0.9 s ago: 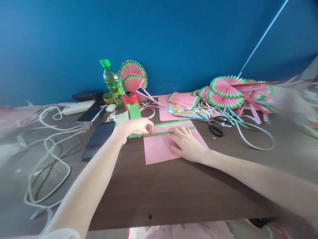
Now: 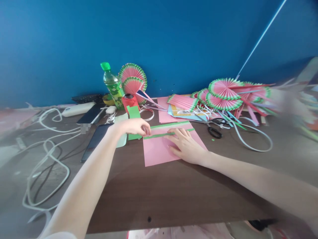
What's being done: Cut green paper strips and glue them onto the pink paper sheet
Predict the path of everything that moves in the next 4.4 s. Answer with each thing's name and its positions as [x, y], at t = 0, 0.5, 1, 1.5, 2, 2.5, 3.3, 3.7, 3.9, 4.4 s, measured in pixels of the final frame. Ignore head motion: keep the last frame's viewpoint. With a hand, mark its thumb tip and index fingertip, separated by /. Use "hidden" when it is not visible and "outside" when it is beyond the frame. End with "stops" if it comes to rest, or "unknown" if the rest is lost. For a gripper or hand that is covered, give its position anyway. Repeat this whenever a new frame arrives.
white tape roll: [146, 114] [146, 114] [146, 114] [146, 114] [145, 111] [146, 102] [133, 91] [160, 110] [163, 111] [168, 115]
wide green paper strip: [134, 118] [134, 118] [134, 118] [134, 118] [134, 118] [143, 118] [152, 100] [168, 104] [158, 93] [158, 93]
left hand: [144, 136]/[149, 136] [147, 119]/[143, 120] [144, 111]/[145, 113] [144, 109]/[147, 111] [144, 116]/[145, 118] [144, 108]/[145, 108] [138, 96]/[137, 98] [164, 114]/[161, 114] [166, 118]/[163, 117] [174, 121]/[172, 112]
right hand: [171, 146]/[164, 139] [171, 147]/[165, 138] [178, 137]/[176, 141] [176, 137]/[173, 142] [178, 129]/[175, 136] [175, 93]/[171, 98] [164, 109]/[162, 110] [177, 104]/[174, 101] [172, 102]/[166, 100] [170, 105]/[163, 103]

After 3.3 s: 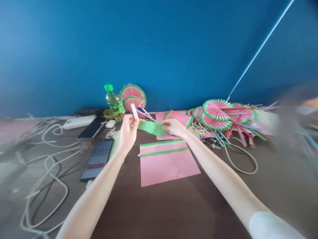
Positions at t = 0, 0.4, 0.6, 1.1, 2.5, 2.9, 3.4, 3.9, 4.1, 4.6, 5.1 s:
white tape roll: [135, 113] [159, 130] [161, 131] [166, 136] [157, 134] [160, 139] [160, 139] [161, 140] [159, 137] [159, 137] [154, 133]
wide green paper strip: [152, 127] [166, 129] stops
left hand: [139, 121]/[138, 121] [162, 136]/[160, 136] [164, 140]/[161, 139] [170, 146]/[169, 135] [165, 140]/[162, 130] [165, 141]/[162, 134] [165, 138]/[163, 137] [166, 138]/[165, 137] [165, 138]/[162, 134] [162, 139]/[162, 137] [158, 135]/[156, 135]
right hand: [163, 128]/[160, 128] [175, 124]/[172, 120] [170, 126]/[164, 123] [168, 129]/[161, 126] [165, 137]/[159, 131] [166, 134]/[163, 135] [164, 134]/[162, 134] [166, 134]/[165, 133] [165, 134]/[168, 135] [167, 129]/[171, 131] [198, 136]/[199, 135]

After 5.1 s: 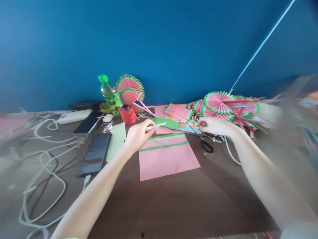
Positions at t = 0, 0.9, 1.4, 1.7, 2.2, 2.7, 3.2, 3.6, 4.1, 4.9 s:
white tape roll: [153, 127] [152, 128] [152, 127] [153, 129] [156, 131] [156, 132] [156, 132] [156, 133] [157, 133] [158, 136]
black-handled scissors: [204, 140] [204, 136] [210, 137] [184, 136] [179, 135] [179, 134] [179, 134] [178, 135] [178, 135] [187, 135]
left hand: [156, 129]/[155, 129] [155, 130]/[153, 130] [155, 128]/[155, 129] [159, 130]/[157, 129] [159, 134]/[160, 130] [160, 134]/[160, 131] [160, 135]/[160, 131] [160, 135]/[160, 131] [161, 134]/[160, 131] [166, 138]/[166, 136]
right hand: [199, 130]/[199, 129] [208, 142]/[202, 134] [206, 144]/[201, 140] [191, 142]/[184, 140] [188, 144]/[179, 139] [189, 141]/[180, 140] [188, 141]/[179, 140] [186, 143]/[179, 141] [186, 144]/[179, 140] [196, 145]/[192, 142]

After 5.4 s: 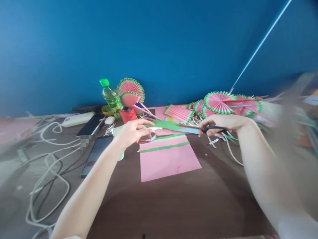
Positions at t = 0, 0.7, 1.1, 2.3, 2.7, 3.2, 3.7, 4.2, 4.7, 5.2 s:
white tape roll: [149, 134] [158, 128] [161, 132] [160, 132] [157, 131] [157, 129] [157, 129] [155, 127] [155, 127] [162, 131]
black-handled scissors: [200, 129] [192, 127] [189, 131] stops
left hand: [155, 131]/[155, 128] [159, 130]/[161, 128] [167, 136]/[163, 133] [163, 133]/[162, 132] [161, 133]/[160, 130] [162, 134]/[161, 127] [159, 134]/[160, 127] [159, 133]/[160, 123] [157, 134]/[160, 123] [161, 136]/[167, 127]
right hand: [201, 135]/[200, 134] [194, 128]/[194, 125] [165, 131]/[159, 128] [167, 133]/[164, 136] [164, 137]/[164, 140] [164, 137]/[164, 139] [162, 141]/[159, 143] [164, 140]/[162, 141] [164, 142]/[165, 144] [166, 131]/[170, 131]

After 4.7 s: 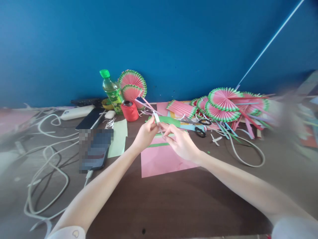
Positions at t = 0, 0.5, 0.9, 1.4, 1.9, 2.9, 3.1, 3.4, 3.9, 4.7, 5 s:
white tape roll: [157, 121] [165, 127] [168, 135] [161, 123] [133, 130] [129, 130] stops
short white tape strip: hidden hidden hidden [172, 121] [159, 136] [147, 142] [147, 143] [148, 145] stops
left hand: [159, 129]/[162, 118] [163, 132]/[169, 122] [164, 133]/[172, 128] [154, 123]/[162, 120] [137, 130]/[138, 129] [140, 144]/[142, 145] [139, 144]/[141, 146] [142, 146]/[142, 147] [143, 146]/[143, 147] [143, 147]/[143, 147] [141, 147]/[141, 146]
right hand: [166, 138]/[167, 139] [169, 126]/[173, 126] [172, 124]/[178, 126] [178, 117]/[182, 121] [164, 133]/[169, 135] [154, 140]/[158, 141] [155, 142]/[157, 143] [155, 143]/[158, 145] [155, 144]/[157, 145] [156, 144]/[156, 146] [156, 144]/[158, 145]

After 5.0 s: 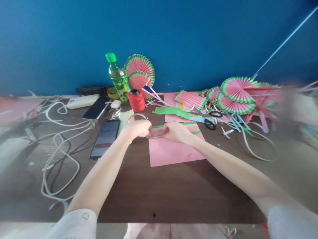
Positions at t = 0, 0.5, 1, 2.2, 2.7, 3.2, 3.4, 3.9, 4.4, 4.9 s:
white tape roll: [137, 119] [139, 118] [141, 118] [166, 115] [167, 114] [168, 113] [168, 113] [161, 101] [142, 102] [139, 119]
short white tape strip: hidden hidden hidden hidden hidden hidden hidden hidden [153, 115] [164, 118]
left hand: [148, 137]/[148, 136] [145, 131]/[147, 130] [143, 125]/[141, 124] [158, 119]/[163, 125] [160, 117]/[162, 123] [158, 114]/[160, 113] [158, 114]/[161, 113] [158, 105]/[161, 111] [144, 103]/[145, 110] [142, 120]/[143, 120]
right hand: [164, 135]/[166, 135] [164, 135]/[166, 134] [167, 127]/[165, 130] [174, 109]/[178, 109] [173, 114]/[178, 114] [175, 115]/[182, 115] [177, 114]/[183, 115] [175, 111]/[182, 113] [170, 125]/[172, 131] [174, 116]/[180, 116]

